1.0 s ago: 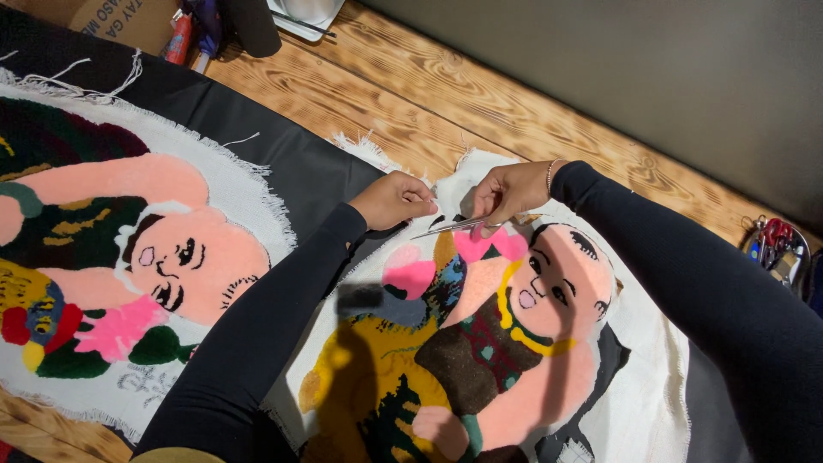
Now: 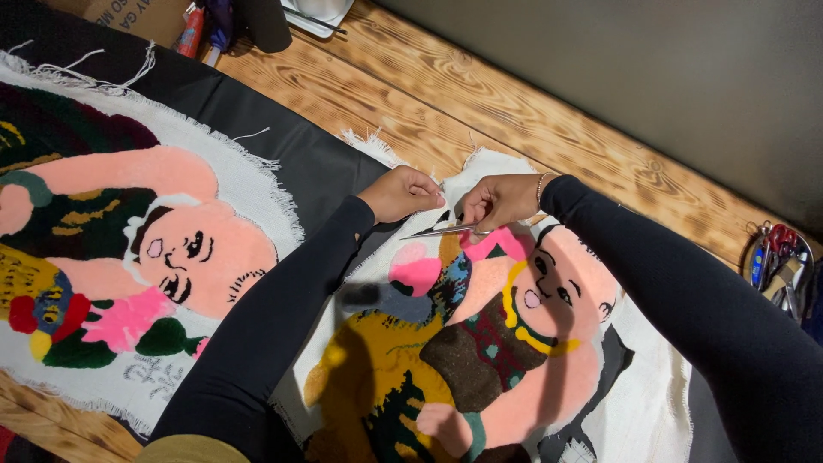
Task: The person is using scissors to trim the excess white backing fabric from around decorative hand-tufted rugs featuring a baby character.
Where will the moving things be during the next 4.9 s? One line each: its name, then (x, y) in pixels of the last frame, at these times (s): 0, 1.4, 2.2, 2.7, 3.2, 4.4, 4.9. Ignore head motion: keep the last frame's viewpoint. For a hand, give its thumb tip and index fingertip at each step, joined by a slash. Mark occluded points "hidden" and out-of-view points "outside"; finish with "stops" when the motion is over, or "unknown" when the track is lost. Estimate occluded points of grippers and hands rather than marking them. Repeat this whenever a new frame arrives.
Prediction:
metal scissors: (453, 229) (435, 233) (431, 233) (428, 232) (416, 236) (407, 250) (403, 257)
strip of white backing fabric: (447, 199) (417, 221) (402, 236) (399, 234) (397, 233) (391, 232) (391, 233)
left hand: (441, 205)/(442, 202) (411, 227)/(407, 227) (399, 247)/(391, 241) (388, 247)/(388, 228) (391, 245)/(387, 225) (389, 239)/(383, 221) (390, 237)/(383, 219)
right hand: (473, 242)/(471, 240) (458, 248)/(454, 242) (454, 250)/(452, 234) (451, 248)/(446, 232) (443, 242)/(438, 233) (429, 261)/(426, 257) (421, 270)/(420, 265)

